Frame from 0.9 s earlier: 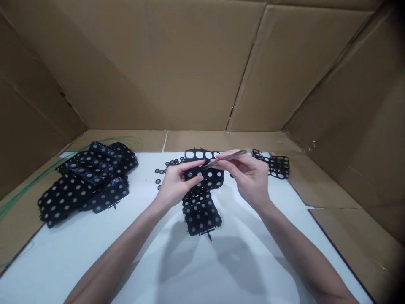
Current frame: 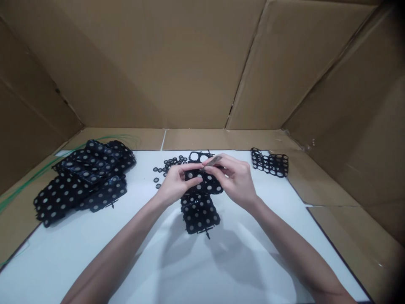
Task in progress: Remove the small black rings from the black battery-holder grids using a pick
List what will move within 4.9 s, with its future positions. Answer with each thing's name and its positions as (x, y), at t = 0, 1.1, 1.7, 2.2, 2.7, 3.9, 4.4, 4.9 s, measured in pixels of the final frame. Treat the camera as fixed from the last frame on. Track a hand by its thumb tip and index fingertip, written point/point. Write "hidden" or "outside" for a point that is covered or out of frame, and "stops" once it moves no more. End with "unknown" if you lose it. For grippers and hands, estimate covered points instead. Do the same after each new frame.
metal pick tool: (213, 161) (223, 156) (221, 159) (222, 157) (210, 165) (222, 157) stops
left hand: (204, 179)/(206, 164) (195, 170)/(195, 159) (202, 177)/(204, 160) (202, 178)/(205, 161) (201, 180)/(205, 167) (201, 174)/(205, 162) stops
right hand: (210, 166)/(204, 169) (221, 156)/(217, 154) (217, 161)/(212, 161) (218, 161)/(214, 159) (209, 167)/(201, 171) (218, 161)/(212, 160) stops

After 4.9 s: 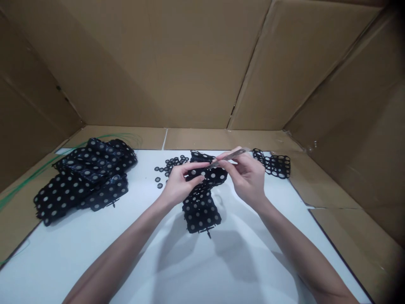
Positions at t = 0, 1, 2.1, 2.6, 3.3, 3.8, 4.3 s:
metal pick tool: (226, 158) (214, 165) (227, 155) (226, 160) (227, 159) (213, 168) (231, 156)
left hand: (204, 176)/(210, 164) (203, 176)/(208, 163) (198, 176)/(200, 164) (206, 180)/(207, 165) (204, 180)/(206, 165) (205, 182)/(207, 170) (204, 176)/(202, 164)
right hand: (222, 161)/(217, 161) (215, 166)/(206, 168) (223, 157)/(219, 155) (221, 163)/(216, 162) (221, 163)/(215, 164) (210, 170)/(202, 173) (227, 159)/(222, 158)

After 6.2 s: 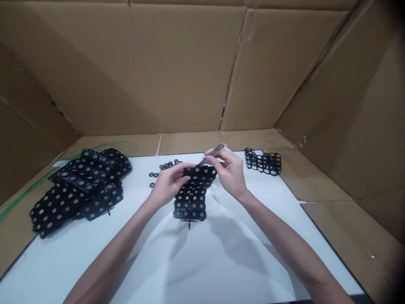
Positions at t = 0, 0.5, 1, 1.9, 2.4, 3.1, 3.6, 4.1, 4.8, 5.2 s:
metal pick tool: (211, 155) (216, 156) (208, 162) (199, 166) (215, 159) (213, 161) (204, 165) (207, 161) stops
right hand: (208, 157)/(203, 158) (215, 156)/(211, 156) (205, 165)/(199, 165) (197, 169)/(194, 172) (211, 161)/(207, 160) (208, 164)/(202, 166) (202, 168)/(195, 169) (205, 164)/(198, 166) (203, 167)/(198, 169) (205, 164)/(199, 165)

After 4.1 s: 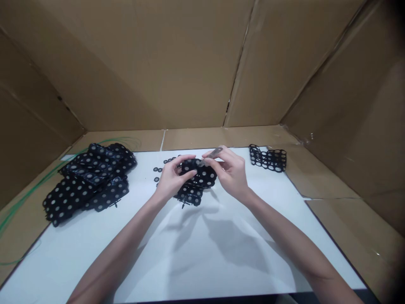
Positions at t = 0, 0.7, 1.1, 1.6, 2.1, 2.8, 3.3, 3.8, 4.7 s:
metal pick tool: (211, 155) (210, 158) (212, 156) (214, 156) (212, 157) (215, 153) (216, 153) (213, 156) (228, 150)
right hand: (209, 159)/(202, 160) (207, 162)/(202, 163) (209, 159)/(203, 160) (210, 160)/(203, 160) (209, 161)/(203, 161) (212, 154)/(208, 157) (214, 155)/(210, 155) (209, 159)/(204, 159) (219, 154)/(214, 154)

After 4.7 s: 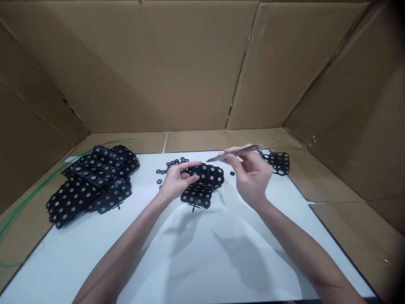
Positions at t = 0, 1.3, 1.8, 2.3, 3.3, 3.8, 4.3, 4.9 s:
metal pick tool: (233, 153) (217, 160) (239, 147) (238, 151) (223, 160) (217, 161) (210, 164) (219, 154)
right hand: (224, 157)/(220, 157) (214, 163)/(209, 163) (234, 149)/(230, 149) (232, 154)/(228, 151) (218, 164)/(213, 165) (215, 165)/(209, 168) (207, 168)/(201, 171) (217, 155)/(213, 156)

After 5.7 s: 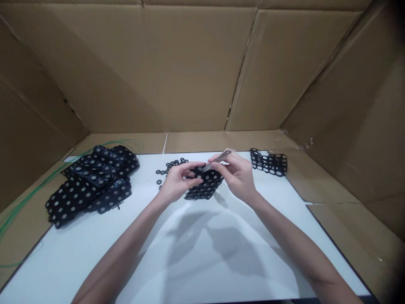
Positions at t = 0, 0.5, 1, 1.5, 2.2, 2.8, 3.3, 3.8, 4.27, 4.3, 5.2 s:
black rubber ring grid sheet: (205, 182) (204, 179) (204, 184) (203, 181) (201, 181) (204, 181) (205, 180) (203, 181) (197, 176) (198, 177) (204, 182)
metal pick tool: (216, 160) (216, 160) (210, 165) (225, 153) (221, 155) (223, 161) (222, 162) (213, 163) (232, 155) (228, 156) (217, 162)
left hand: (201, 180)/(205, 164) (202, 180)/(205, 162) (201, 180)/(204, 166) (198, 179)/(200, 162) (193, 180)/(200, 170) (206, 179)/(206, 162) (205, 180)/(207, 163) (205, 179)/(206, 163) (195, 181)/(197, 156) (194, 180)/(197, 157) (202, 180)/(205, 166)
right hand: (214, 163)/(209, 166) (214, 162)/(209, 166) (207, 168)/(202, 172) (221, 156)/(217, 157) (219, 156)/(214, 158) (218, 164)/(213, 165) (217, 166)/(211, 166) (209, 167)/(203, 170) (227, 157)/(223, 156) (224, 158)/(220, 157) (213, 165)/(208, 167)

